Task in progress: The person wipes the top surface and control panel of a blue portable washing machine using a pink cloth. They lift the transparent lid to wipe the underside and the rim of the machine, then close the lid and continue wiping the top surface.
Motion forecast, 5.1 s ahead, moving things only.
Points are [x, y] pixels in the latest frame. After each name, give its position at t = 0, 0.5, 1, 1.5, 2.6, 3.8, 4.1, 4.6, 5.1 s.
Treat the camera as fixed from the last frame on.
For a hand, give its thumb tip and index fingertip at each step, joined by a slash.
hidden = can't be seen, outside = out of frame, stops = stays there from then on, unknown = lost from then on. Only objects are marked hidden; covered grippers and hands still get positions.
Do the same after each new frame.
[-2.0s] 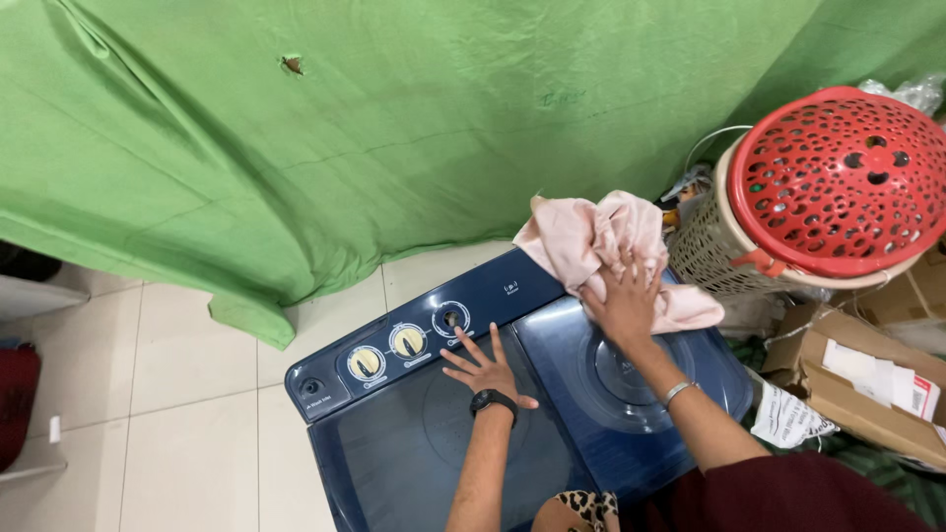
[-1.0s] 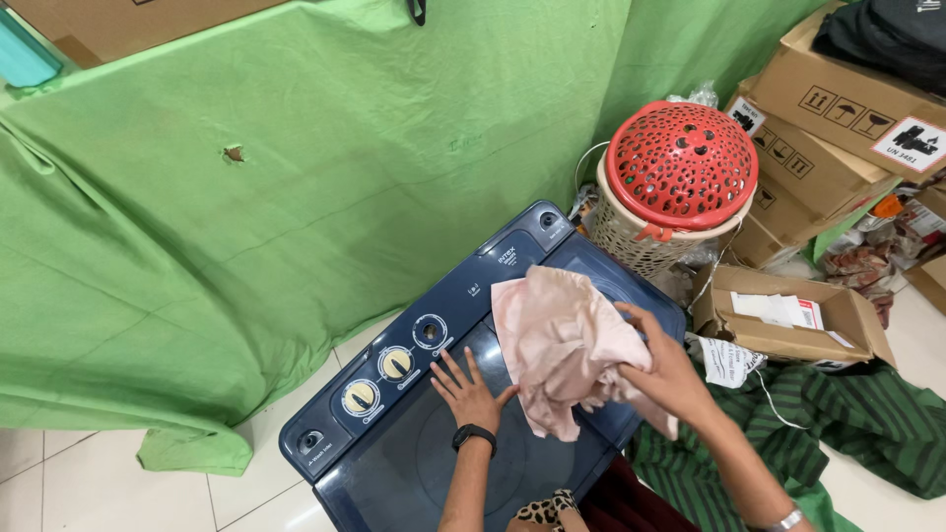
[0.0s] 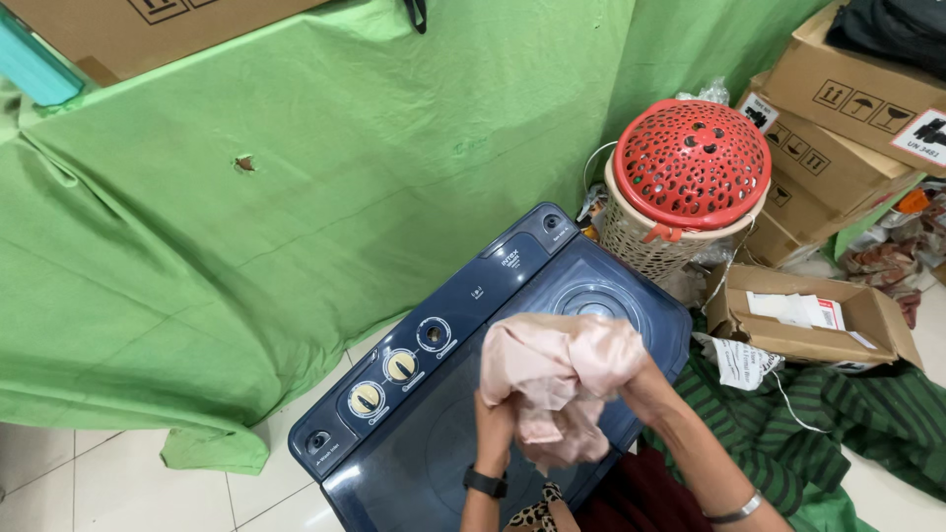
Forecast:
pink cloth: [556, 377] [570, 346] [577, 383] [542, 333] [538, 326] [548, 285] [595, 246] [610, 335] [531, 347]
left hand: [513, 394]/[516, 367] [609, 416]/[587, 337] [554, 357]/[570, 357] [533, 329]/[545, 355] [509, 328]/[504, 310] [511, 331]/[508, 314] [507, 330]/[505, 312] [508, 330]/[504, 313] [494, 350]/[497, 321]
right hand: [599, 351]/[586, 337] [588, 382]/[586, 348] [586, 360]/[578, 332] [548, 390]/[549, 323] [532, 363]/[526, 316] [539, 324]/[545, 281] [589, 272]/[602, 242] [598, 412]/[617, 361] [538, 385]/[536, 338]

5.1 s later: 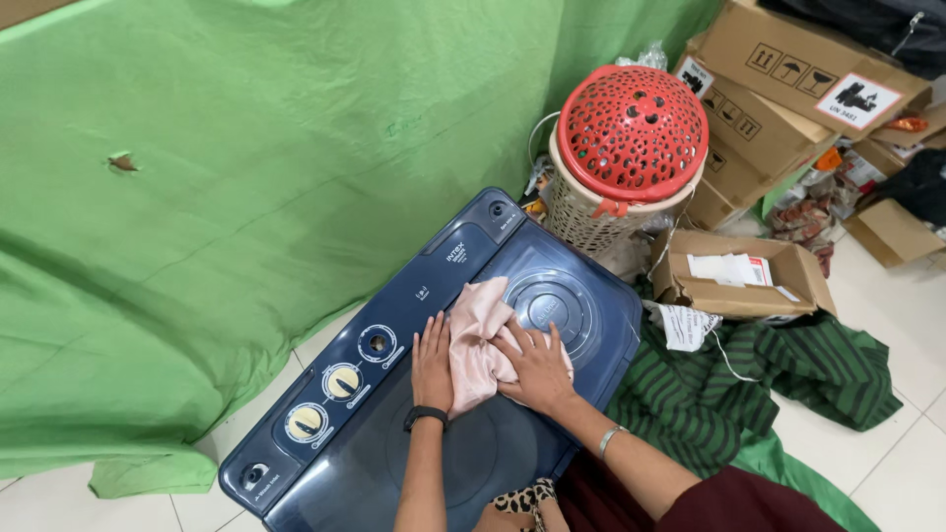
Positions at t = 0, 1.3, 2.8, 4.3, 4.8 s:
pink cloth: [485, 343] [509, 419] [529, 363] [416, 290] [486, 207]
left hand: [447, 349]/[448, 318] [425, 427]/[424, 393] [428, 427]/[428, 393] [438, 365]/[419, 355] [419, 364]/[418, 358]
right hand: [495, 381]/[489, 334] [505, 504]/[473, 436] [505, 415]/[502, 362] [408, 351]/[386, 314] [481, 231]/[477, 193]

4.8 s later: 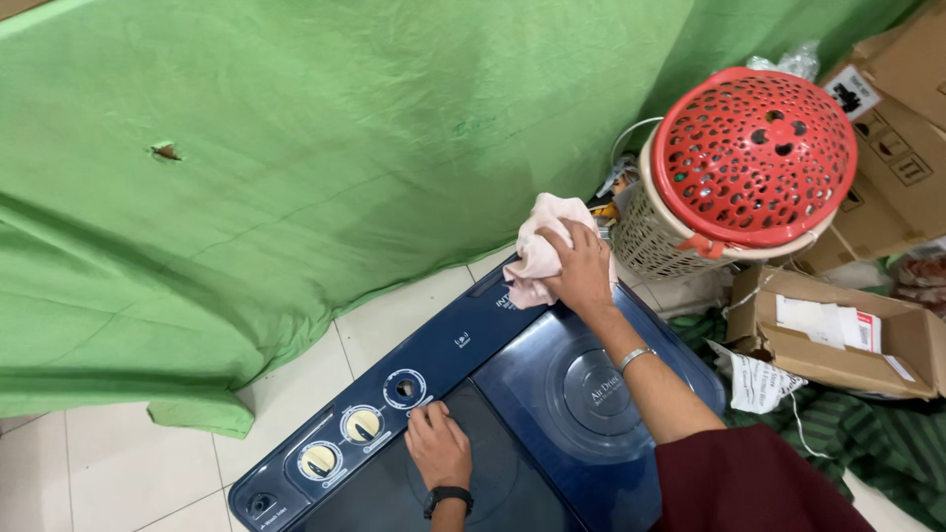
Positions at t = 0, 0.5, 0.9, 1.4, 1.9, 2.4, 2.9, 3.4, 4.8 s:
pink cloth: [547, 248] [670, 344] [619, 467] [508, 368] [387, 388] [564, 268] [334, 396] [283, 527] [421, 395]
left hand: [444, 415]/[443, 409] [449, 409]/[448, 405] [455, 419]/[455, 412] [354, 499]/[355, 492] [357, 501]/[358, 496] [362, 495]/[361, 486] [347, 508]/[350, 501] outside [286, 452]/[285, 450]
right hand: [537, 274]/[539, 230] [654, 356]/[693, 323] [567, 518]/[599, 465] [488, 429]/[493, 373] [426, 443]/[371, 409] [569, 335]/[568, 283] [359, 453]/[322, 420] outside [429, 443]/[417, 400]

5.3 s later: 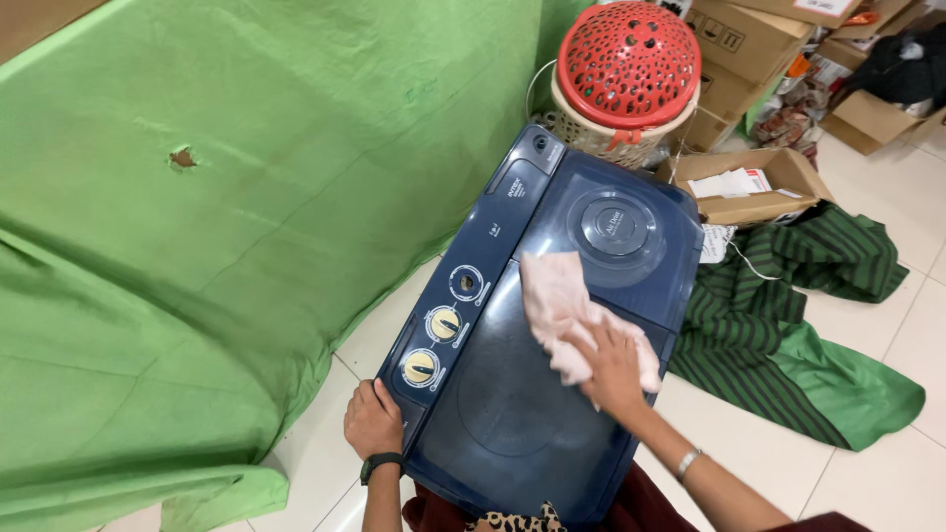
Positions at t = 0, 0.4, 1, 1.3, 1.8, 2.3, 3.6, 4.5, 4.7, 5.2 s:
pink cloth: [573, 318] [590, 360] [457, 400] [485, 484] [643, 362] [648, 410] [663, 436] [658, 395] [628, 349] [573, 316]
transparent washer lid: [529, 392] [529, 392] [529, 392] [529, 392] [529, 392] [529, 392] [529, 392] [550, 372] [543, 348] [499, 340]
left hand: [377, 381]/[373, 387] [377, 383]/[371, 391] [390, 376]/[382, 376] [386, 381]/[376, 383] [492, 394]/[442, 365] [596, 506]/[603, 423] [605, 505]/[593, 434] [553, 456]/[551, 410] [520, 443]/[512, 398] [476, 418]/[462, 367]
right hand: [582, 379]/[561, 335] [610, 417]/[593, 369] [474, 476]/[437, 443] [536, 529]/[491, 531] [629, 427]/[645, 379] [618, 422]/[649, 398] [664, 432]/[655, 441] [647, 389]/[629, 389] [617, 362]/[603, 355] [548, 417]/[540, 379]

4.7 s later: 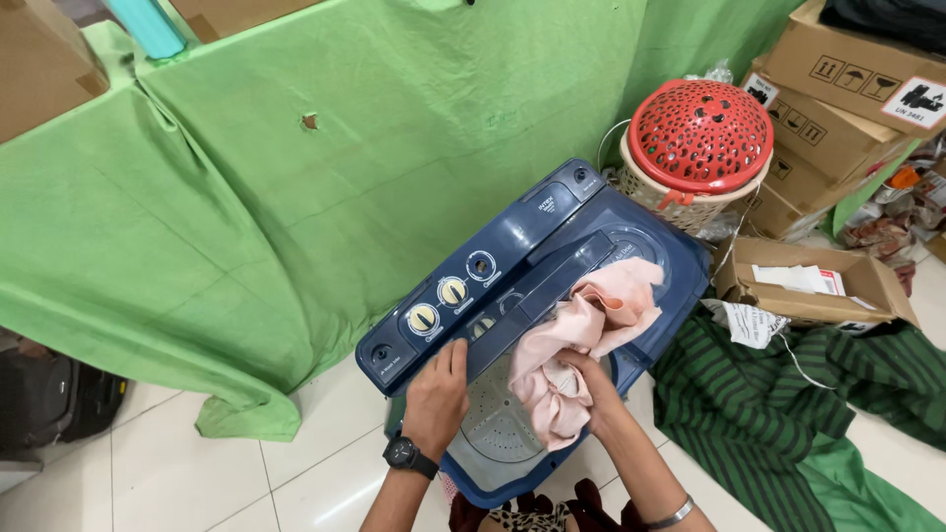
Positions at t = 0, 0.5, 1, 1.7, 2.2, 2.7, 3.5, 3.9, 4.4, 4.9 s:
pink cloth: [573, 347] [517, 286] [453, 278] [481, 333] [442, 298] [540, 221] [543, 227] [423, 380] [555, 267] [522, 293]
transparent washer lid: [503, 325] [472, 312] [454, 303] [485, 266] [474, 265] [471, 283] [460, 283] [468, 299] [478, 283] [477, 287]
left hand: [454, 383]/[457, 343] [429, 356]/[431, 314] [429, 346]/[430, 327] [430, 330]/[432, 310] [420, 334]/[413, 293] [422, 324]/[407, 292] [422, 312]/[402, 289] [471, 285]/[426, 276] [485, 287]/[456, 285] [479, 277]/[447, 277]
right hand: [559, 353]/[553, 349] [477, 362]/[475, 324] [487, 290]/[474, 244] [549, 338]/[552, 326] [420, 326]/[456, 270] [545, 206]/[564, 186] [537, 221]/[540, 219] [407, 382]/[414, 365] [554, 249]/[537, 239] [546, 269]/[524, 257]

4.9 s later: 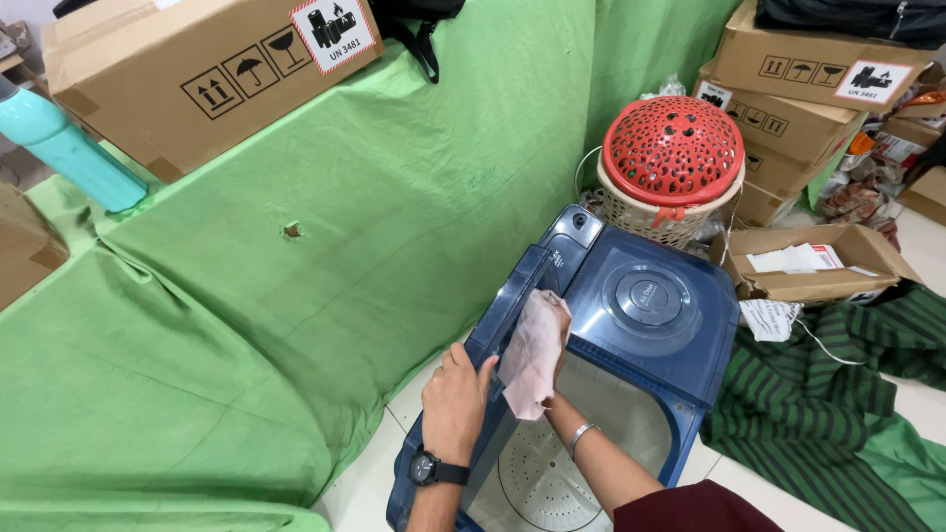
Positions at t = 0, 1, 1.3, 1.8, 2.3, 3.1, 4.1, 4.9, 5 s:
pink cloth: [534, 352] [545, 423] [531, 378] [542, 347] [542, 342] [523, 339] [518, 324] [537, 388] [526, 415]
transparent washer lid: [491, 362] [493, 360] [488, 360] [489, 349] [477, 346] [460, 340] [452, 343] [478, 348] [484, 346]
left hand: [494, 357]/[461, 364] [506, 367]/[474, 373] [504, 368]/[471, 371] [500, 363]/[468, 366] [488, 358]/[456, 363] [467, 349]/[436, 353] [457, 346]/[427, 354] [483, 364]/[445, 352] [482, 363]/[448, 349]
right hand: [552, 322]/[526, 314] [532, 418]/[579, 404] [519, 411]/[549, 360] [516, 390]/[543, 345] [538, 338]/[537, 330] [514, 338]/[527, 319] [516, 338]/[527, 300] [523, 410]/[533, 404] [509, 444]/[522, 417]

